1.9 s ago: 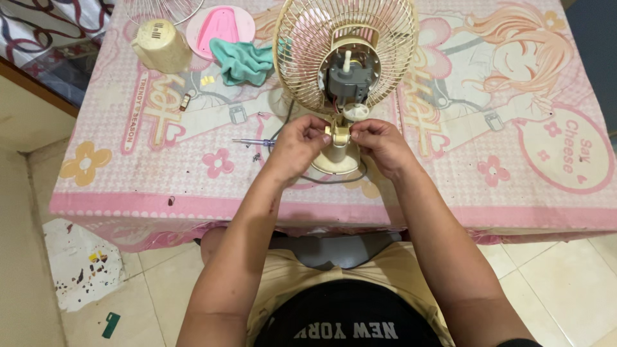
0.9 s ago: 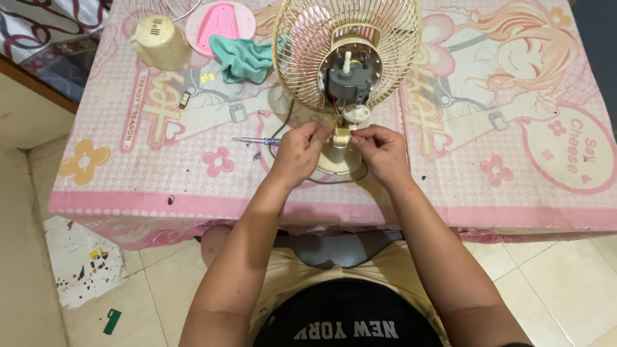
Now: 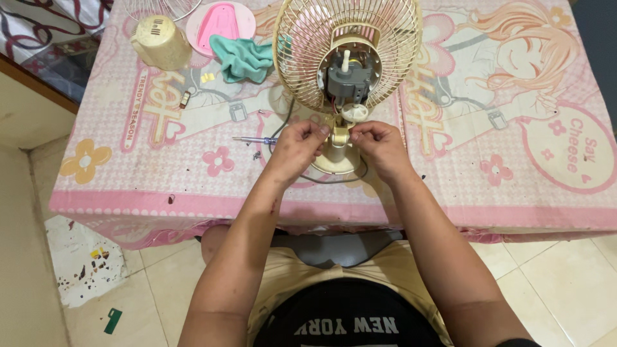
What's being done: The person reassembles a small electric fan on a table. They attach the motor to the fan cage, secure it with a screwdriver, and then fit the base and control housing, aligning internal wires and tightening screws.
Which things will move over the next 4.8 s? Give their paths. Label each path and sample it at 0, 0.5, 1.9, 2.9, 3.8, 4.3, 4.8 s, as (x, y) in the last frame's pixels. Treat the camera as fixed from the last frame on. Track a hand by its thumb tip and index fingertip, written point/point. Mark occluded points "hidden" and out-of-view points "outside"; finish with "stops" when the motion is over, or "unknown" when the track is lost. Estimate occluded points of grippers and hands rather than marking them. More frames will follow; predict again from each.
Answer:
right hand: (353, 136)/(351, 133) (353, 137)/(354, 137) (352, 137)/(351, 134) (347, 141)/(347, 137) (351, 140)/(351, 138) (350, 138)/(349, 136) (352, 134)/(364, 137)

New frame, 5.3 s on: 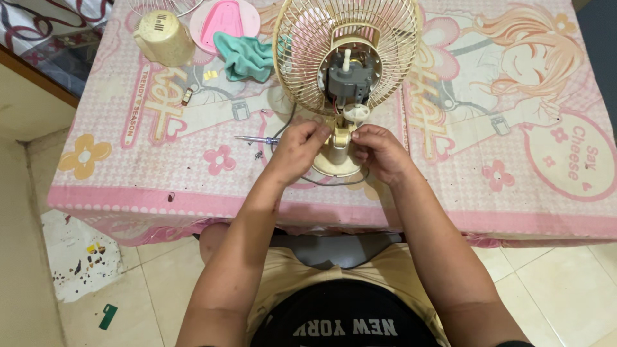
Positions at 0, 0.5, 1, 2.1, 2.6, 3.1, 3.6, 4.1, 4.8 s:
left hand: (326, 130)/(322, 144) (328, 129)/(326, 129) (329, 142)/(328, 134) (329, 135)/(326, 136) (333, 144)/(328, 138) (329, 149)/(330, 131) (329, 131)/(322, 149) (330, 132)/(329, 142) (323, 133)/(324, 139)

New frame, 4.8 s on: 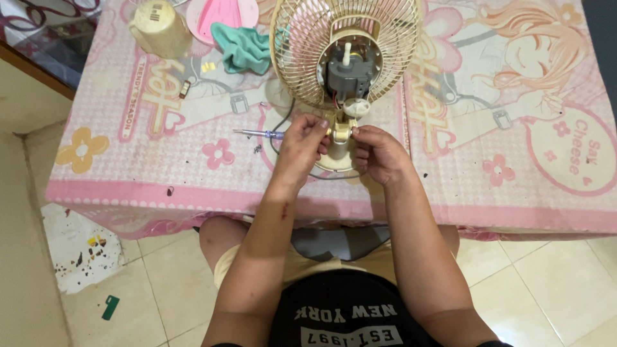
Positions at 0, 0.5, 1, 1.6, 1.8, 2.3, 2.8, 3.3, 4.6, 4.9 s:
left hand: (323, 122)/(324, 129) (331, 131)/(328, 120) (328, 119)/(327, 123) (331, 134)/(327, 123) (328, 115)/(326, 120) (334, 137)/(329, 125) (327, 124)/(324, 138) (325, 116)/(327, 131) (328, 132)/(325, 131) (326, 119)/(326, 138)

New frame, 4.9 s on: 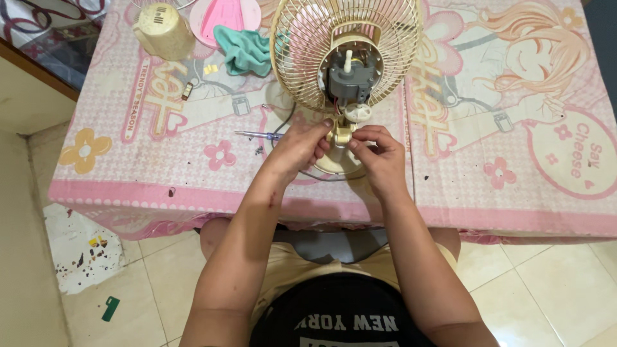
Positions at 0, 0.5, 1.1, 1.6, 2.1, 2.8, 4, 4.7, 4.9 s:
small cream electric fan: (347, 81) (349, 83) (349, 82) (348, 82) (352, 83) (351, 78) (349, 75) (342, 66) (343, 63)
left hand: (327, 123)/(327, 143) (330, 142)/(326, 135) (336, 139)/(331, 138) (332, 140)/(336, 128) (328, 140)/(331, 130) (327, 138)/(328, 134) (352, 154)/(330, 122) (345, 123)/(330, 102) (341, 118)/(326, 92)
right hand: (352, 143)/(354, 137) (345, 147)/(353, 127) (345, 147)/(352, 127) (345, 146)/(350, 131) (346, 146)/(354, 132) (346, 144)/(353, 132) (353, 149)/(353, 136) (372, 141)/(367, 135) (396, 129)/(391, 118)

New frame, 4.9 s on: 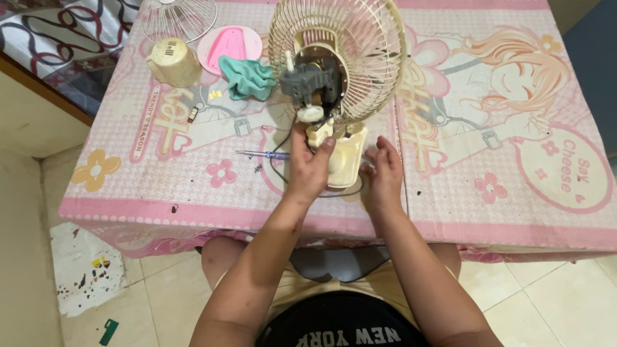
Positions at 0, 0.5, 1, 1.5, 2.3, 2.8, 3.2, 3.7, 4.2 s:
small cream electric fan: (331, 91) (330, 90) (345, 99) (336, 105) (334, 103) (333, 106) (323, 103) (325, 103) (332, 109)
left hand: (331, 138)/(317, 116) (315, 117)/(319, 105) (329, 124)/(339, 117) (319, 131)/(333, 128) (327, 132)/(326, 121) (337, 137)/(337, 131) (328, 140)/(331, 133) (335, 149)/(336, 141) (302, 97)/(281, 73)
right hand: (384, 149)/(380, 139) (395, 137)/(385, 124) (391, 135)/(397, 124) (369, 131)/(374, 120) (357, 133)/(361, 121) (351, 162)/(364, 136) (350, 180)/(368, 145) (362, 169)/(382, 133) (356, 148)/(347, 146)

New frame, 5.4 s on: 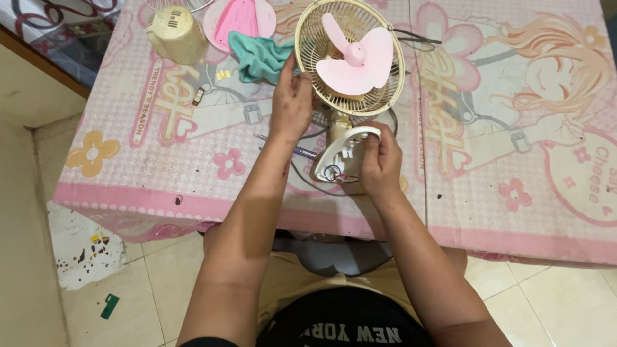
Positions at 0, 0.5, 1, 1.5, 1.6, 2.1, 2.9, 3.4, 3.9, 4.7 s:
small cream electric fan: (350, 91) (362, 101) (360, 108) (369, 100) (498, 218) (498, 218) (498, 218) (498, 218) (391, 101) (377, 116)
small metal slide switch: (198, 96) (198, 96) (198, 96) (198, 96) (198, 96) (316, 135) (335, 161) (356, 224) (370, 194) (388, 161)
left hand: (308, 74)/(297, 51) (333, 139)/(328, 125) (327, 157)/(323, 141) (322, 162)/(321, 144) (323, 167)/(320, 151) (321, 149)/(315, 133) (330, 152)/(328, 148) (343, 202)/(345, 195) (363, 179)/(358, 167) (375, 149)/(370, 146)
right hand: (370, 133)/(363, 127) (361, 145)/(360, 133) (367, 167)/(388, 144) (373, 169)/(385, 160) (377, 186)/(386, 178) (338, 159)/(336, 137) (342, 159)/(339, 142) (358, 210)/(361, 203) (375, 170)/(404, 146) (393, 142)/(393, 129)

